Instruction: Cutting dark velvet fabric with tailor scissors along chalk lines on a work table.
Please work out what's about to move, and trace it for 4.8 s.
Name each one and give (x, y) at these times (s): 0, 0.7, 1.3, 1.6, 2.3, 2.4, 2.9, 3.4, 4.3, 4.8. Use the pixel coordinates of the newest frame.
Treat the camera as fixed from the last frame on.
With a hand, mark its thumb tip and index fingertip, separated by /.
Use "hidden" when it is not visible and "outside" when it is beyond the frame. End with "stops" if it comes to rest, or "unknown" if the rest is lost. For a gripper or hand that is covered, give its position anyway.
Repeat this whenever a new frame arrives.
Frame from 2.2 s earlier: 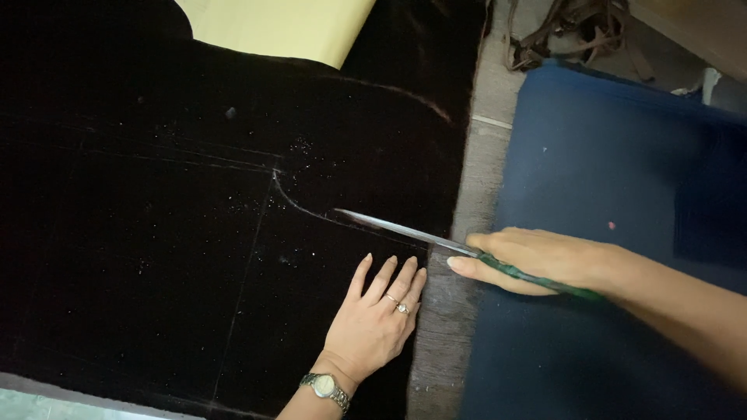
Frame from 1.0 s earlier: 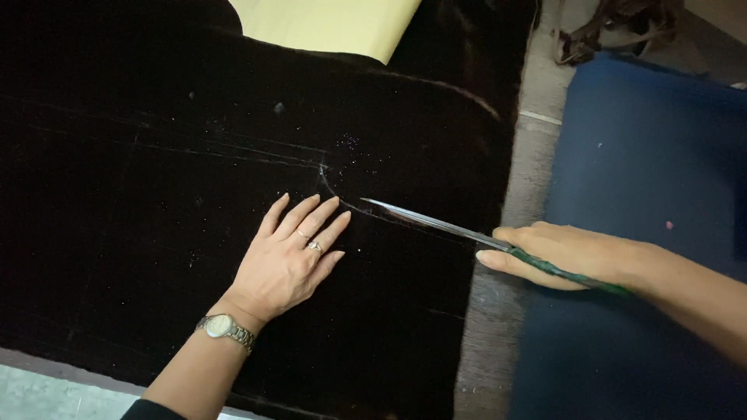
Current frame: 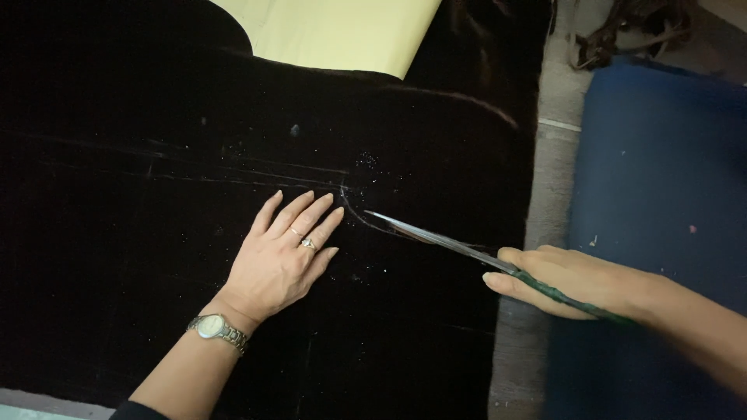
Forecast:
green-handled tailor scissors: (500, 265) (497, 275) (475, 281) (475, 282) (468, 297) (465, 299) (448, 311) (441, 314) (416, 312) (402, 309)
left hand: (337, 248)/(343, 208) (335, 245)/(343, 206) (331, 244)/(338, 205) (336, 242)/(343, 203) (325, 220)/(337, 185) (322, 216)/(339, 182) (314, 213)/(337, 181) stops
right hand: (487, 279)/(522, 294) (482, 283)/(513, 306) (460, 289)/(492, 315) (462, 291)/(493, 318) (449, 302)/(475, 331) (446, 307)/(469, 338) (430, 314)/(449, 346) (423, 315)/(442, 352) (395, 306)/(408, 346) (382, 298)/(390, 339)

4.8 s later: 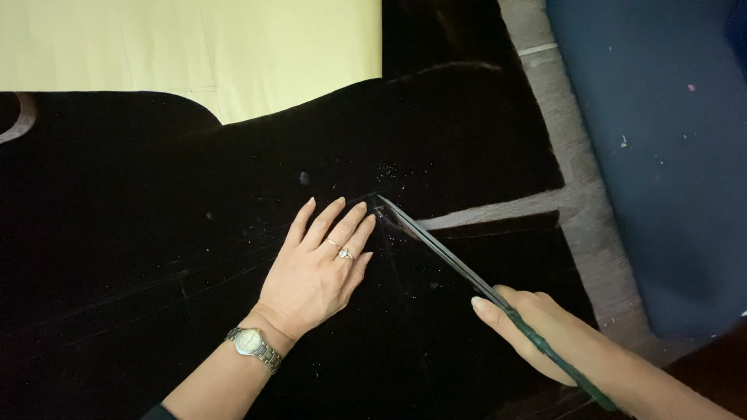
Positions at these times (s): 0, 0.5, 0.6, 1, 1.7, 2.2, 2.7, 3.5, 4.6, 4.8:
green-handled tailor scissors: (500, 302) (490, 305) (489, 305) (499, 296) (523, 198) (500, 154) (491, 150) (492, 149) (462, 164) (464, 165)
left hand: (372, 256)/(374, 217) (372, 256)/(374, 219) (372, 256)/(374, 219) (369, 257)/(371, 220) (416, 278)/(405, 234) stops
right hand: (476, 302)/(504, 335) (464, 300)/(492, 334) (463, 299)/(492, 335) (476, 300)/(504, 329) (513, 206)/(540, 235) (503, 176)/(532, 168) (492, 172)/(520, 157) (489, 169)/(522, 153) (453, 187)/(484, 175) (457, 187)/(487, 175)

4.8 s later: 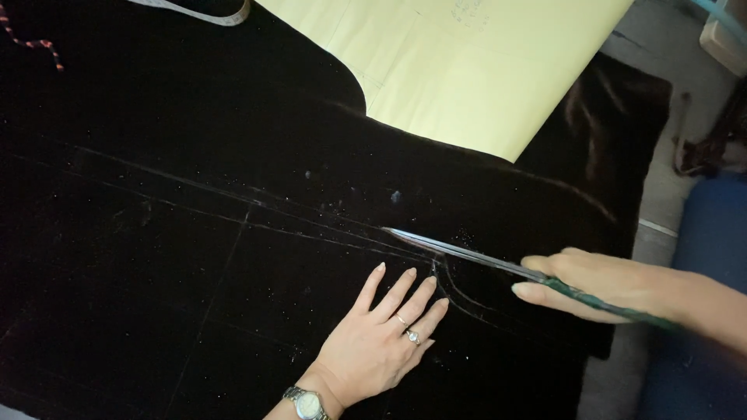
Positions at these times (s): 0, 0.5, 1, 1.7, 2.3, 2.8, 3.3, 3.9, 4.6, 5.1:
green-handled tailor scissors: (535, 276) (494, 262) (504, 264) (466, 255) (448, 248) (432, 240) (399, 233) (394, 230) (349, 216) (346, 215)
left hand: (435, 345)/(447, 301) (434, 345)/(445, 303) (430, 347)/(440, 303) (279, 318)/(267, 252) (276, 316)/(264, 251) (277, 316)/(261, 250) (275, 316)/(258, 250) (273, 316)/(254, 249) (271, 315)/(249, 247) (174, 270)/(142, 204)
right hand: (516, 291)/(548, 299) (476, 278)/(510, 286) (484, 280)/(520, 289) (447, 268)/(479, 282) (430, 264)/(461, 281) (413, 253)/(449, 267) (380, 247)/(416, 265) (376, 243)/(418, 251) (326, 227)/(365, 244) (322, 227)/(355, 251)

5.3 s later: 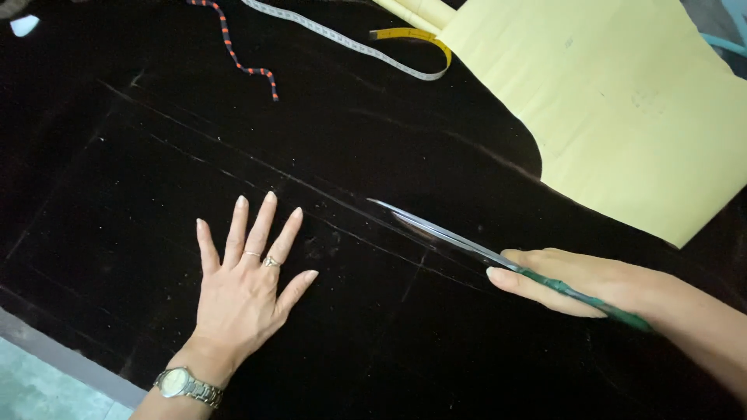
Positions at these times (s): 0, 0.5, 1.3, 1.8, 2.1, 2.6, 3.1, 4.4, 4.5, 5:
green-handled tailor scissors: (511, 266) (497, 260) (463, 239) (472, 245) (433, 227) (431, 225) (432, 215) (396, 208) (380, 200) (364, 192)
left hand: (314, 275)/(299, 211) (312, 275)/(296, 211) (283, 247)/(257, 183) (281, 248)/(255, 184) (279, 248)/(252, 183) (281, 245)/(254, 182) (212, 193)/(184, 132) (191, 171)/(146, 107) stops
right hand: (493, 275)/(500, 290) (477, 270)/(511, 287) (444, 248)/(477, 267) (452, 251)/(482, 270) (414, 235)/(447, 258) (410, 232)/(453, 246) (410, 227)/(440, 253) (375, 216)/(403, 240) (360, 207)/(391, 229) (344, 199)/(385, 212)

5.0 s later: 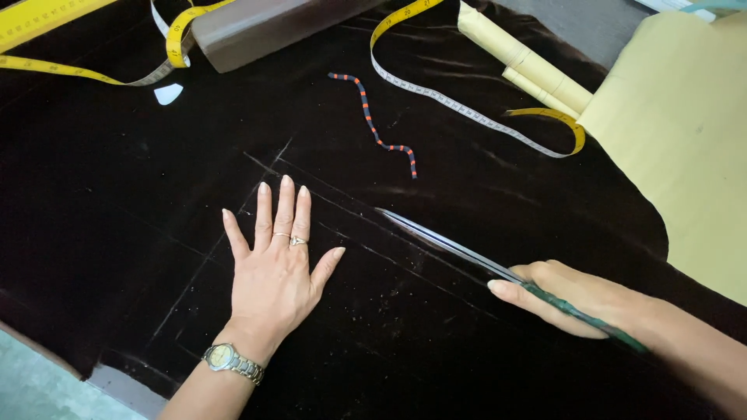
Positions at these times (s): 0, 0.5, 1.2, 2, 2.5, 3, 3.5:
green-handled tailor scissors: (514, 278) (485, 262) (480, 259) (456, 244) (429, 229) (424, 225) (425, 224)
left hand: (342, 251)/(303, 189) (343, 251)/(293, 190) (300, 232)/(249, 172) stops
right hand: (493, 284)/(537, 300) (466, 270)/(497, 291) (461, 267)/(484, 292) (436, 252)/(474, 268) (410, 239)/(446, 251) (403, 234)/(436, 250) (403, 233)/(445, 244)

